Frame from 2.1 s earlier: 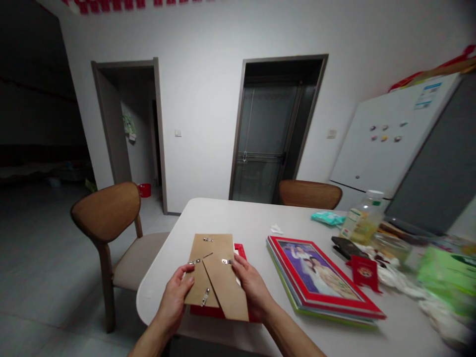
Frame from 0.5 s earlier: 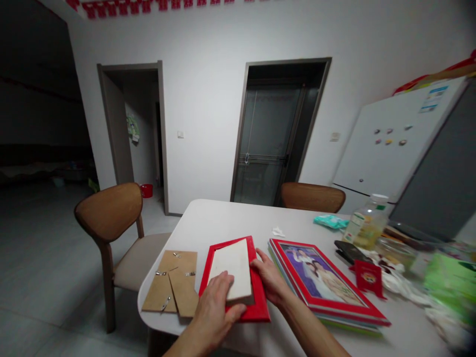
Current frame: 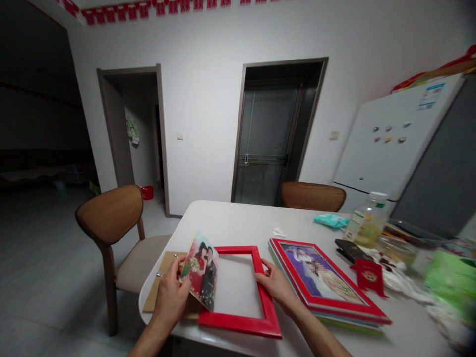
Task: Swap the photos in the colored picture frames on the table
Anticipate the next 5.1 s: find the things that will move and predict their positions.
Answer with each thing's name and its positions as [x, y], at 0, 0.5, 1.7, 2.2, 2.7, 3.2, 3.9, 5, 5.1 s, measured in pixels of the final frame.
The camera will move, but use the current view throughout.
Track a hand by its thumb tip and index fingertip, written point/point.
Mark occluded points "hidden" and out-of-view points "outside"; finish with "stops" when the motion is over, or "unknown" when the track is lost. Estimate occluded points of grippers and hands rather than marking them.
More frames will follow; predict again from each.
brown cardboard frame backing with stand: [161, 282] [161, 282] [161, 282] [161, 282] [161, 282] [161, 282] [161, 282] [176, 271] [189, 273]
couple photo with white paper backing: [200, 272] [202, 283] [203, 263] [242, 278] [240, 282] [236, 284] [233, 284] [233, 275] [233, 275]
left hand: [190, 276]/[190, 260] [180, 298]/[184, 285] [199, 268]/[201, 261] [221, 299]/[217, 277] [221, 320]/[224, 296] [220, 318]/[230, 313] [194, 313]/[200, 293] [177, 315]/[185, 289] [196, 314]/[204, 286]
right hand: [257, 273]/[257, 258] [260, 279]/[258, 269] [224, 259]/[224, 251] [257, 269]/[249, 257] [253, 268]/[245, 259] [249, 270]/[250, 268] [220, 277]/[219, 266] [200, 302]/[195, 280] [221, 300]/[215, 283]

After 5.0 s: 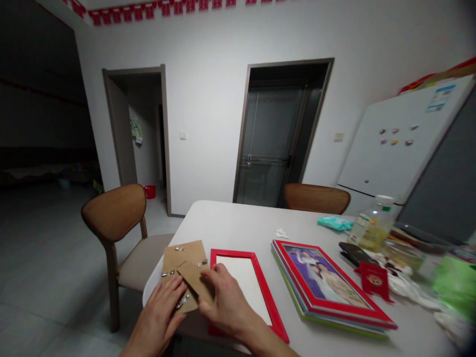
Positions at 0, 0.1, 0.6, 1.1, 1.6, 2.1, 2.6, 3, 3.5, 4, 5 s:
brown cardboard frame backing with stand: [184, 270] [201, 272] [236, 283] [228, 281] [228, 282] [228, 285] [229, 283] [232, 289] [231, 278] [230, 278] [228, 291]
red picture frame: [244, 290] [244, 290] [244, 290] [227, 284] [230, 282] [229, 287] [230, 285] [232, 293] [231, 286] [228, 286] [226, 287]
left hand: [180, 314]/[189, 288] [199, 313]/[207, 286] [234, 320]/[236, 295] [233, 341]/[230, 306] [223, 332]/[225, 298] [221, 333]/[223, 300] [220, 331]/[223, 297] [219, 337]/[223, 302] [223, 335]/[225, 307] [225, 335]/[225, 310] [221, 336]/[223, 302]
right hand: [203, 301]/[199, 280] [225, 300]/[218, 283] [260, 309]/[253, 295] [248, 297]/[243, 291] [246, 280]/[244, 283] [247, 283]/[242, 284] [250, 279]/[247, 286] [253, 286]/[250, 294] [229, 309]/[225, 314] [232, 318]/[227, 329] [225, 273]/[220, 272]

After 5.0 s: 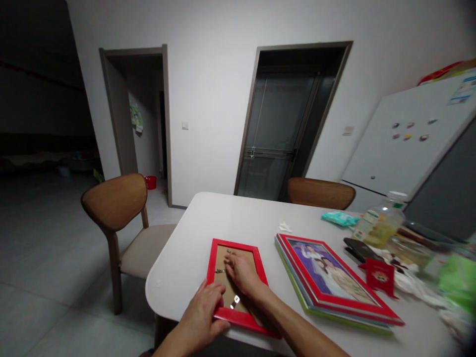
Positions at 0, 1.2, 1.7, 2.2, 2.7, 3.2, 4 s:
brown cardboard frame backing with stand: [234, 284] [241, 281] [242, 282] [248, 271] [244, 277] [241, 281] [235, 284]
red picture frame: [239, 284] [244, 284] [244, 285] [248, 274] [244, 280] [242, 284] [238, 284]
left hand: [226, 326]/[228, 293] [229, 330]/[235, 302] [232, 329]/[235, 298] [252, 301]/[244, 274] [255, 310]/[246, 281] [236, 304]/[233, 285] [236, 307]/[233, 294]
right hand: [228, 264]/[224, 263] [265, 280]/[264, 268] [266, 276]/[265, 268] [268, 267]/[273, 244] [268, 275]/[263, 255] [263, 283]/[256, 271] [231, 249]/[232, 251]

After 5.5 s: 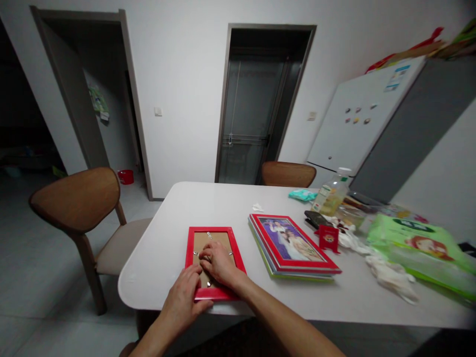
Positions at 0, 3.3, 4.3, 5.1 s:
red picture frame: [214, 261] [217, 206] [217, 201] [217, 201]
stack of colored frames with purple wedding photo: [291, 245] [217, 225] [214, 216] [214, 216]
left hand: [208, 302]/[205, 290] [204, 228]/[200, 226] [228, 218]/[210, 179] [198, 190]/[209, 221]
right hand: [203, 260]/[200, 259] [233, 213]/[234, 211] [223, 212]/[228, 176] [221, 190]/[218, 217]

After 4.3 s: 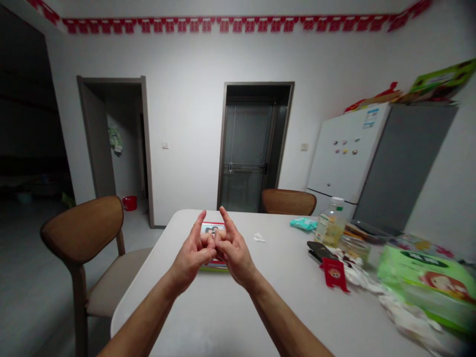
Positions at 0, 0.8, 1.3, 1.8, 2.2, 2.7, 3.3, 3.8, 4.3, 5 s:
brown cardboard frame backing with stand: hidden hidden hidden hidden [227, 259] [253, 315] [226, 318] [216, 319] [211, 318] [212, 312]
red picture frame: [213, 232] [213, 232] [212, 239] [216, 246] [247, 249] [256, 321] [227, 322] [217, 324] [213, 323] [214, 322]
couple photo with white paper backing: [213, 230] [213, 230] [211, 236] [216, 243] hidden hidden hidden hidden hidden hidden
left hand: [220, 250]/[206, 213] [197, 222]/[205, 253] unknown
right hand: [217, 244]/[222, 210] [217, 222]/[215, 249] [205, 247]/[207, 246] [215, 266]/[209, 255] [254, 263]/[251, 249] [278, 352]/[277, 336] outside [238, 310]/[231, 309] [227, 328]/[217, 319] [198, 311]/[197, 317]

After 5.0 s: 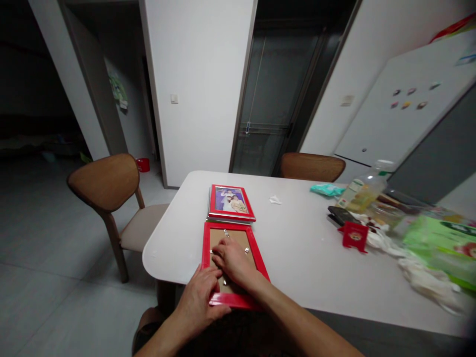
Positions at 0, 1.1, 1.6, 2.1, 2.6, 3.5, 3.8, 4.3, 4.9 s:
brown cardboard frame backing with stand: [231, 256] [229, 257] [229, 250] [219, 258] [179, 253] [176, 249] stops
red picture frame: [233, 263] [232, 264] [229, 254] [233, 280] [242, 270] [249, 269] [248, 269] [266, 267] [265, 268]
couple photo with white paper backing: hidden hidden hidden hidden [232, 260] [243, 257] [237, 246] [220, 251] [225, 260]
left hand: [228, 312]/[226, 292] [226, 315]/[224, 294] [220, 279]/[215, 251] unknown
right hand: [216, 254]/[215, 258] [230, 259]/[227, 247] [237, 256]/[231, 245] [230, 249]/[229, 239] [263, 256]/[258, 239] [271, 255]/[263, 245] [269, 252]/[264, 240] [290, 254]/[284, 240] [284, 242]/[280, 228]

